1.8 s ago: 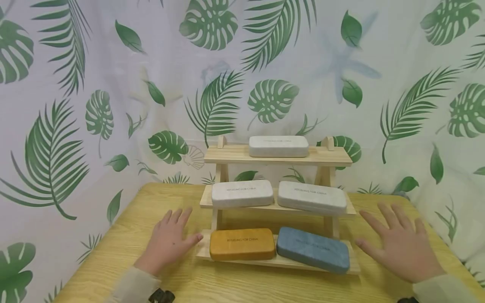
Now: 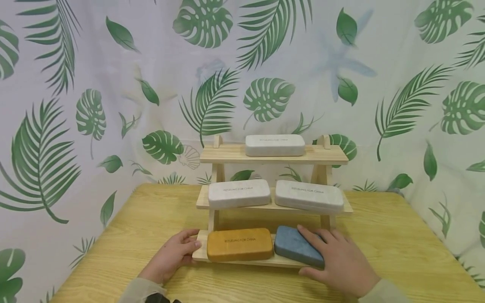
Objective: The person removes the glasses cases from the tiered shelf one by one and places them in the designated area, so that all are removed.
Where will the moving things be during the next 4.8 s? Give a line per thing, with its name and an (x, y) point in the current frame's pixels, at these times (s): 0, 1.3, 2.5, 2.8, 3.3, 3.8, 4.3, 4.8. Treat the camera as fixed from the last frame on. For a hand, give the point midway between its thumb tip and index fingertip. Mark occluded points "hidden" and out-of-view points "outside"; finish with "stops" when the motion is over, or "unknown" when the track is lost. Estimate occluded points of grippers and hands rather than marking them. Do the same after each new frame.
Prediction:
blue glasses case: (310, 247) (315, 254) (379, 232) (379, 222) (370, 214) (367, 207) stops
right hand: (300, 239) (307, 244) (368, 226) (371, 217) (363, 209) (359, 202) (357, 204) (353, 202)

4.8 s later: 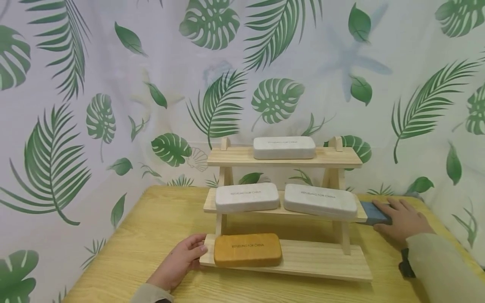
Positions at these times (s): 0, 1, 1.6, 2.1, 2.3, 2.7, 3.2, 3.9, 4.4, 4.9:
orange glasses case: (248, 250) (248, 250) (248, 250) (248, 250) (248, 250) (248, 250) (248, 250) (248, 251) (248, 254) (255, 257)
right hand: (368, 207) (366, 196) (363, 192) (345, 201) (333, 209) (299, 230) (266, 250) (249, 249) (248, 254) (255, 254)

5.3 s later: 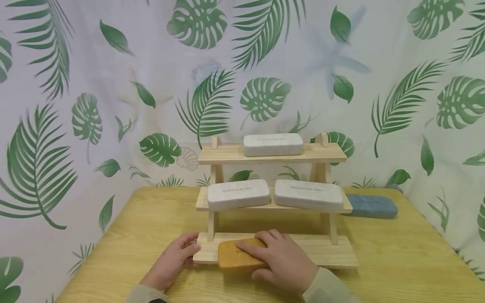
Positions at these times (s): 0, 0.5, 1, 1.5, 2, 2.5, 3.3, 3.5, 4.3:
orange glasses case: (252, 254) (268, 256) (299, 250) (335, 247) (356, 239) (372, 233) (375, 221) (372, 220) (371, 219)
right hand: (251, 251) (267, 250) (297, 242) (328, 239) (346, 234) (363, 228) (366, 217) stops

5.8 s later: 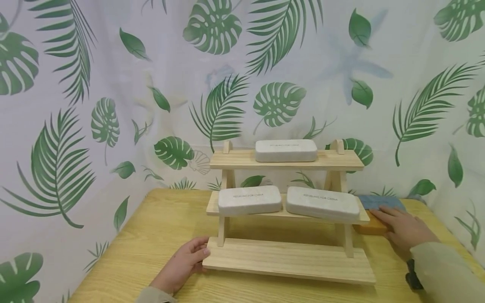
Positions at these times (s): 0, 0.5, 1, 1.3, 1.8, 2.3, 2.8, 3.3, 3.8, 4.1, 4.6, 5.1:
right hand: (372, 216) (366, 214) (367, 210) (370, 208) (373, 204) (371, 201) (366, 198) (351, 199) (330, 201) (320, 201) (314, 201) (312, 205)

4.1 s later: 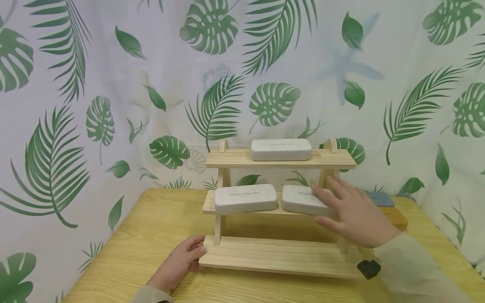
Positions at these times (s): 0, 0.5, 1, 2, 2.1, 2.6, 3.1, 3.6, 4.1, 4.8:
white glasses case: (317, 200) (317, 201) (317, 205) (319, 210) (320, 211) (338, 216) (372, 216) (395, 217) (397, 222) (381, 236)
right hand: (314, 199) (308, 199) (307, 202) (311, 209) (312, 210) (331, 213) (361, 215) (384, 213) (385, 218) (372, 230)

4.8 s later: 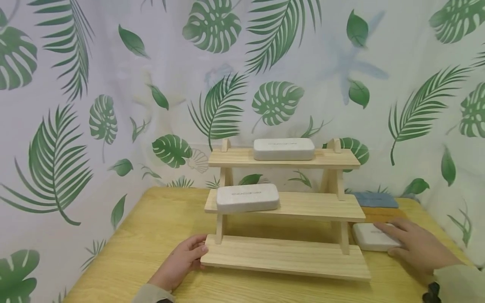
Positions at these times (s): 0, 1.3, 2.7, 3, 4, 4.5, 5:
white glasses case: (385, 237) (385, 234) (397, 235) stops
right hand: (375, 231) (373, 229) (372, 211) (364, 212) (326, 213) (307, 210) (286, 208)

